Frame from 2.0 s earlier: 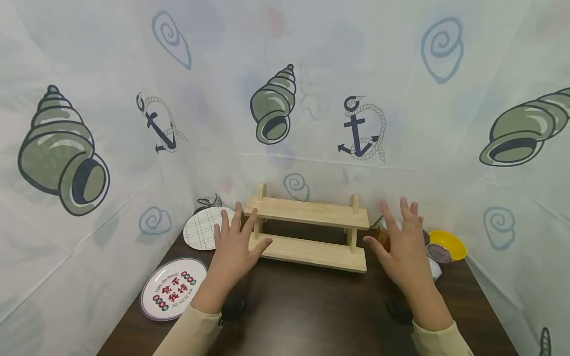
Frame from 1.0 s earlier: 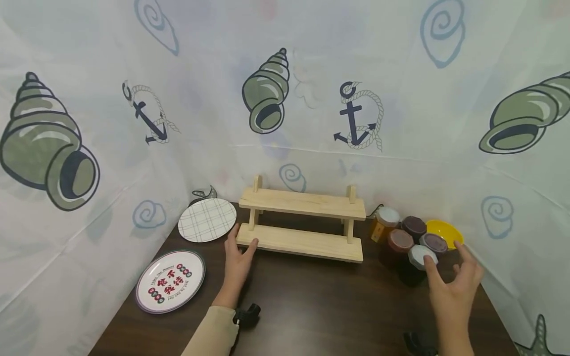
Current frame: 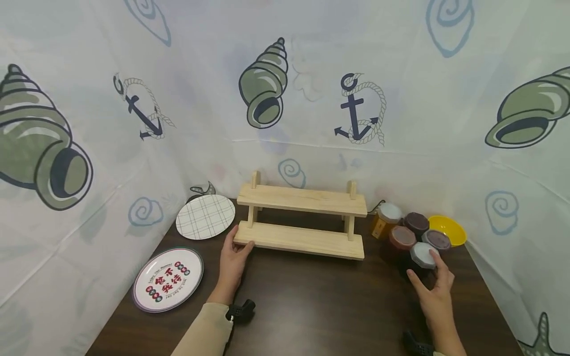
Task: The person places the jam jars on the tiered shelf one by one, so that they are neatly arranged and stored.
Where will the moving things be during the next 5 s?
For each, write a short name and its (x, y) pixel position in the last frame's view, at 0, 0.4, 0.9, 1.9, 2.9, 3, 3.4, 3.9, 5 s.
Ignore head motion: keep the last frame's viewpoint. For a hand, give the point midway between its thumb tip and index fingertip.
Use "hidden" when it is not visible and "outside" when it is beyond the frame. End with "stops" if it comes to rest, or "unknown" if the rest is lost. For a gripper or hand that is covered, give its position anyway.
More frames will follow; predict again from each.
dark jam jar with white lid: (419, 262) (419, 262) (420, 269) (418, 275) (318, 226) (314, 220) (294, 201) (282, 192) (268, 185)
right hand: (412, 259) (411, 260) (412, 264) (411, 267) (316, 217) (312, 212) (290, 195) (276, 189) (265, 182)

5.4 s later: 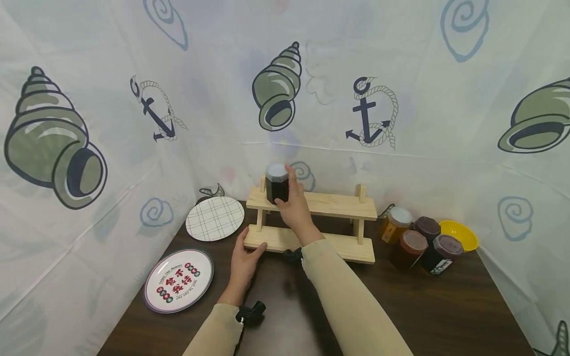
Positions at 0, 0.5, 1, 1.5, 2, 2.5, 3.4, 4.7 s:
right hand: (274, 183) (274, 183) (273, 183) (277, 187) (308, 197) (388, 202) (459, 223) (436, 247)

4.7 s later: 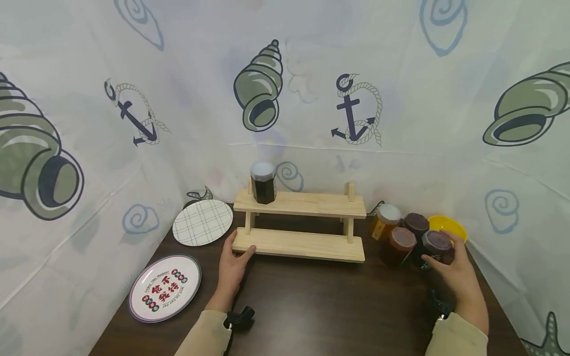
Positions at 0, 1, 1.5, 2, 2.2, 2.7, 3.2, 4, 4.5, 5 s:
purple-lidded jam jar with white label: (432, 249) (432, 251) (437, 252) (459, 254) (475, 259) (482, 246) (395, 227) (313, 207) (305, 196) (302, 193)
right hand: (423, 243) (420, 242) (428, 241) (459, 242) (479, 249) (484, 237) (387, 217) (304, 207) (295, 195) (293, 191)

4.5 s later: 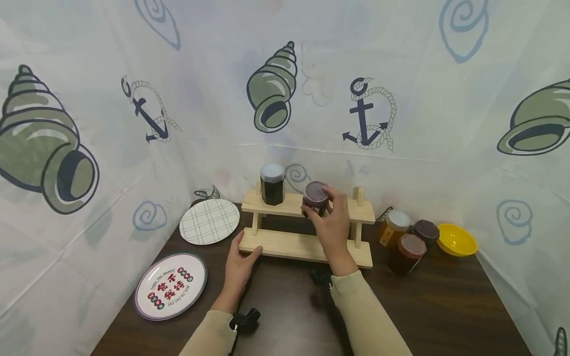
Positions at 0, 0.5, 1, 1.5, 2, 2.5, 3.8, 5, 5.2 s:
purple-lidded jam jar with white label: (315, 199) (313, 196) (306, 191) stops
right hand: (305, 197) (303, 193) (298, 192) (299, 190) (302, 190) (303, 190) (378, 227) (410, 255) (408, 255)

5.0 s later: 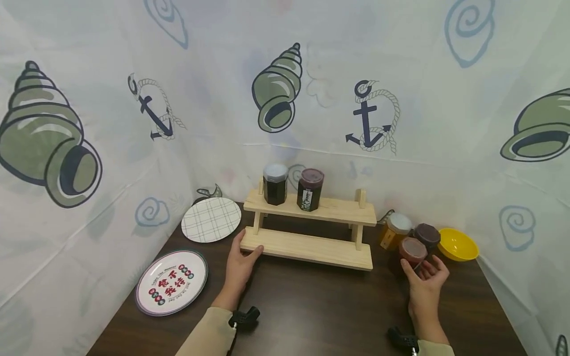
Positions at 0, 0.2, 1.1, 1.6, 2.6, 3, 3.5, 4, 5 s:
red jam jar: (408, 256) (408, 256) (408, 257) (406, 258) (412, 252) (397, 238) (374, 221) (357, 205) (350, 198)
right hand: (411, 257) (408, 257) (399, 257) (395, 260) (400, 252) (385, 240) (363, 221) (347, 207) (341, 204)

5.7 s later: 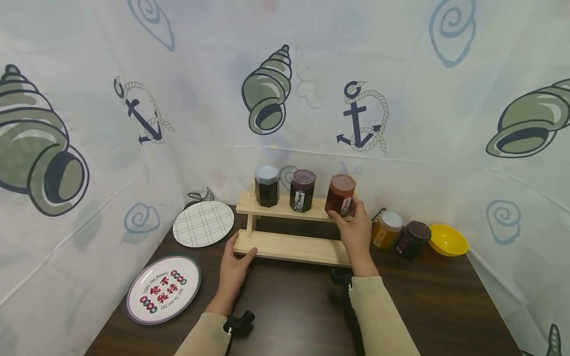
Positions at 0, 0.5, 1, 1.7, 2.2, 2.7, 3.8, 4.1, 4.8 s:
right hand: (332, 204) (331, 205) (349, 212) (373, 216) (418, 219) (426, 238) (406, 239) (404, 242) (411, 241)

